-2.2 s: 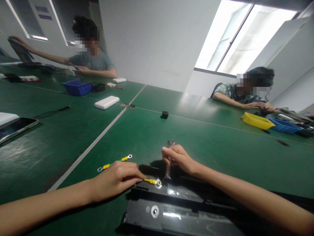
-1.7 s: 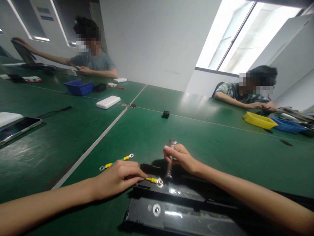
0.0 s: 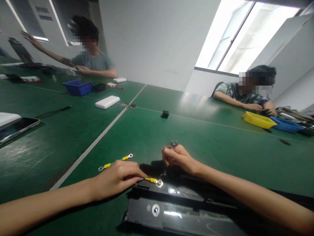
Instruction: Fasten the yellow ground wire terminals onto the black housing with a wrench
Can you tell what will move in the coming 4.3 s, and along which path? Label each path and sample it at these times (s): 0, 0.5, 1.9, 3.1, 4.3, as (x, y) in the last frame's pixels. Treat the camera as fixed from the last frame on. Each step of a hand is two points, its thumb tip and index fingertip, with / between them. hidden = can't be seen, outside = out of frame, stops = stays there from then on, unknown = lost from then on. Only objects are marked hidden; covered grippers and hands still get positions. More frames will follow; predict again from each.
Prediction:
silver open-end wrench: (169, 160) (168, 159) (179, 169) (178, 174) (177, 175)
right hand: (163, 149)/(167, 166) (163, 150)/(167, 166) (184, 170)/(177, 171) (179, 176)/(174, 171) (180, 178)/(176, 172)

